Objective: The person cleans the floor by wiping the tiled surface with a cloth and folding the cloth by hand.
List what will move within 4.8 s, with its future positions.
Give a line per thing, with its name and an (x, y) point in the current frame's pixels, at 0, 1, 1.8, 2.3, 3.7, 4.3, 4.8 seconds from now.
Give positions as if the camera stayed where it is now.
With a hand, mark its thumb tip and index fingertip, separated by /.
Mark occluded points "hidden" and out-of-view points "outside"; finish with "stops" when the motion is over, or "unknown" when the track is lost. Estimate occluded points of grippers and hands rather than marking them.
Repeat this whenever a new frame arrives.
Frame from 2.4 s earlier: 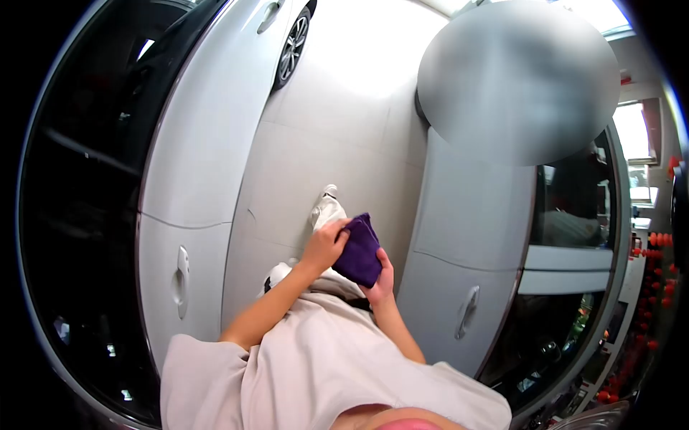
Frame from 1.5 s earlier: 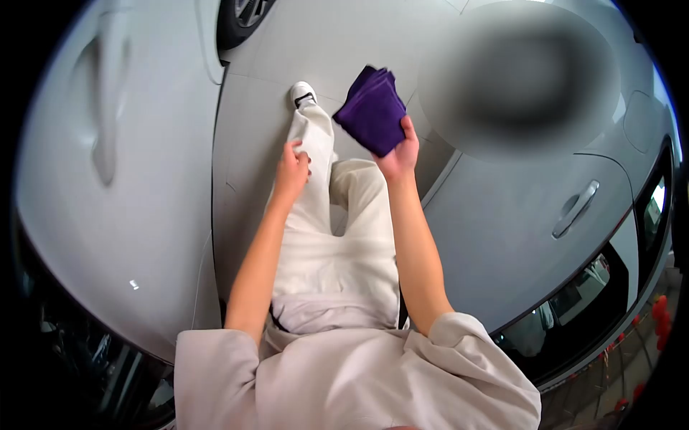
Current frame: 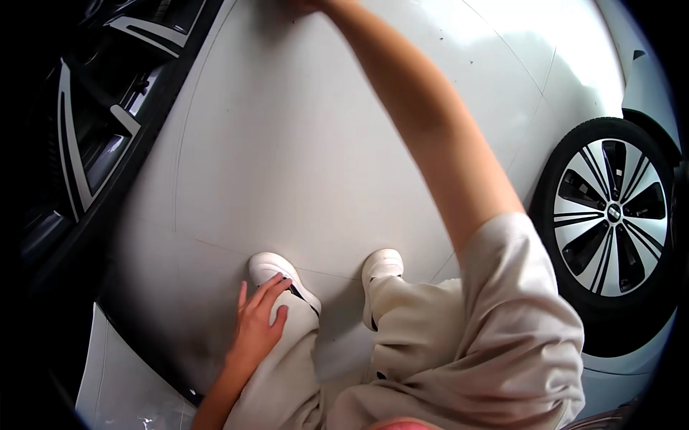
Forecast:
purple cloth: hidden (440, 305) (257, 32) (311, 3) (218, 78) (412, 94) (412, 101)

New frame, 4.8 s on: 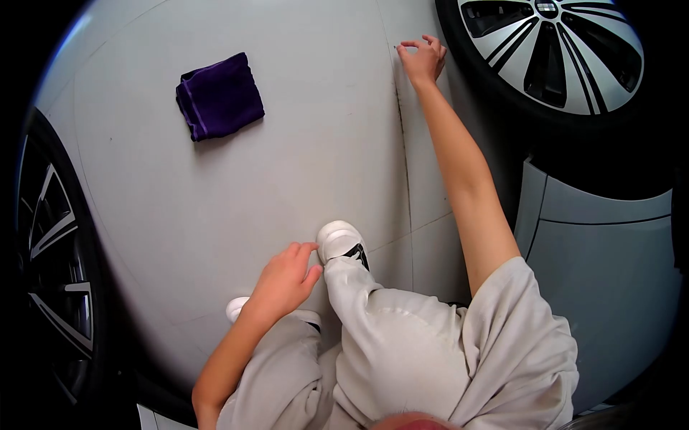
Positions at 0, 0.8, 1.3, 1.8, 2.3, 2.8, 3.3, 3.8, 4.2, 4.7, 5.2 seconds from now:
purple cloth: (220, 98) (220, 98) (220, 98) (220, 98) (220, 98) (205, 96) (241, 185) (242, 251) (272, 252) (263, 21) (197, 206)
left hand: (317, 267)/(314, 250) (308, 267)/(305, 250) (302, 265)/(299, 247) (294, 261)/(291, 244) (282, 264)/(279, 246) (270, 265)/(262, 244) (199, 228)/(213, 179) (221, 286)/(213, 259) (240, 276)/(238, 252) (181, 308)/(172, 290) (274, 378)/(268, 366)
right hand: (401, 47)/(404, 47) (396, 47)/(399, 44) (411, 59)/(414, 61) (499, 151)/(499, 150) (351, 95)/(355, 84) (210, 120)/(217, 105) (279, 138)/(242, 162) (283, 229)/(241, 239) (297, 198)/(254, 226) (233, 24)/(243, 18) (124, 226)/(98, 214)

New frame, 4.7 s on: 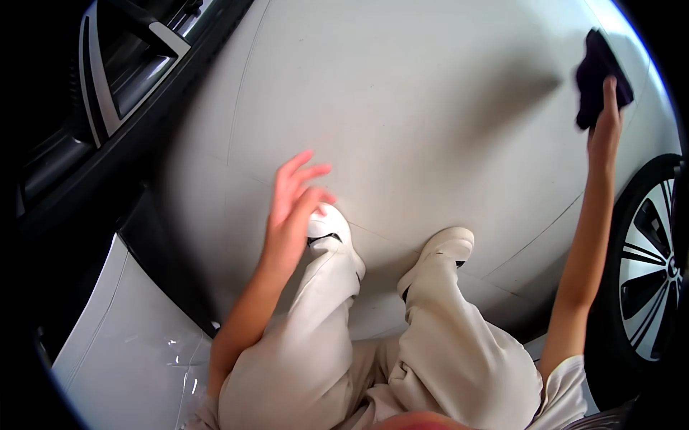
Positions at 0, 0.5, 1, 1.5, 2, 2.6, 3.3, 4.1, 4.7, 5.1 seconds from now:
purple cloth: (600, 81) (417, 110) (263, 175) (599, 51) (339, 95) (393, 82) (551, 81) (335, 224) (458, 25) (581, 168)
left hand: (316, 191)/(309, 156) (297, 304)/(298, 286) (299, 290)/(300, 274) (299, 269)/(308, 266) (302, 264)/(310, 273) (318, 260)/(319, 259) (313, 253)/(315, 249) (298, 268)/(304, 265) (298, 251)/(301, 257) (281, 167)/(291, 148)
right hand: (608, 75)/(598, 64) (295, 33)/outside (286, 186)/(258, 187) (585, 56)/(598, 41) (360, 138)/(327, 110) (420, 114)/(386, 92) (536, 102)/(555, 66) (359, 238)/(329, 237) (467, 65)/(455, 16) (559, 171)/(587, 168)

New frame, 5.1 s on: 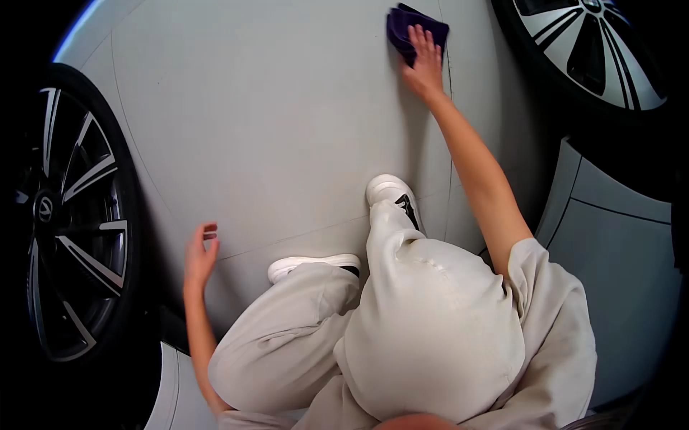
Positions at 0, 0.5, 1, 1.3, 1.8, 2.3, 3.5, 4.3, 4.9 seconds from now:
purple cloth: (417, 33) (474, 193) (446, 240) (432, 261) (413, 288) (456, 260) (324, 227) (244, 103) (258, 256)
left hand: (218, 239)/(215, 224) (276, 118)/(297, 84) (293, 115)/(317, 71) (287, 114)/(317, 70) (287, 114)/(315, 71) (281, 113)/(310, 69) (295, 202)/(309, 189) (312, 283)/(317, 282) (313, 281)/(316, 282)
right hand: (399, 57)/(413, 29) (455, 201)/(475, 192) unknown

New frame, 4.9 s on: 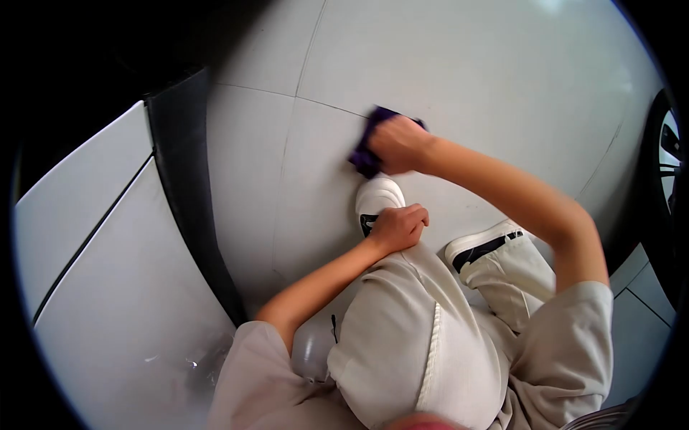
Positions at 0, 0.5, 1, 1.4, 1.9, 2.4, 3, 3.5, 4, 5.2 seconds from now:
purple cloth: (382, 140) (535, 185) (323, 22) (496, 166) (561, 79) (489, 18) (537, 200) (630, 107) (599, 57) (620, 150)
right hand: (392, 159)/(398, 156) (537, 170)/(545, 175) (339, 35)/(352, 31) (488, 186)/(501, 178) (558, 68)/(565, 80) (487, 3)/(500, 3) (540, 198)/(548, 200) (636, 96)/(629, 106) (604, 57)/(605, 67) (622, 144)/(619, 147)

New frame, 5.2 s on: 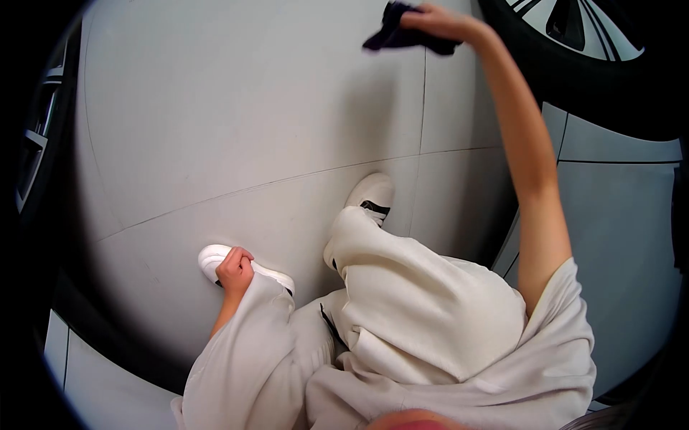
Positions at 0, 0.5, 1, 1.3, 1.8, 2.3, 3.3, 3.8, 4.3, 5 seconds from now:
purple cloth: (407, 31) (409, 38) (406, 177) (405, 178) (405, 180) (405, 168) (278, 209) (262, 194) stops
left hand: (241, 256)/(248, 259) (241, 256)/(248, 258) (241, 255)/(247, 258) (240, 256)/(247, 258) (242, 254)/(249, 256) (242, 254)/(249, 256) (225, 200)/(255, 186) (227, 200)/(217, 185) (241, 209)/(235, 202) (240, 206)/(233, 200)
right hand: (399, 24)/(412, 30) (407, 37)/(422, 41) (399, 182)/(407, 182) (402, 181)/(409, 184) (408, 176)/(408, 184) (417, 156)/(409, 154) (296, 217)/(289, 199) (320, 215)/(311, 203) (273, 181)/(265, 170) (278, 169)/(276, 160)

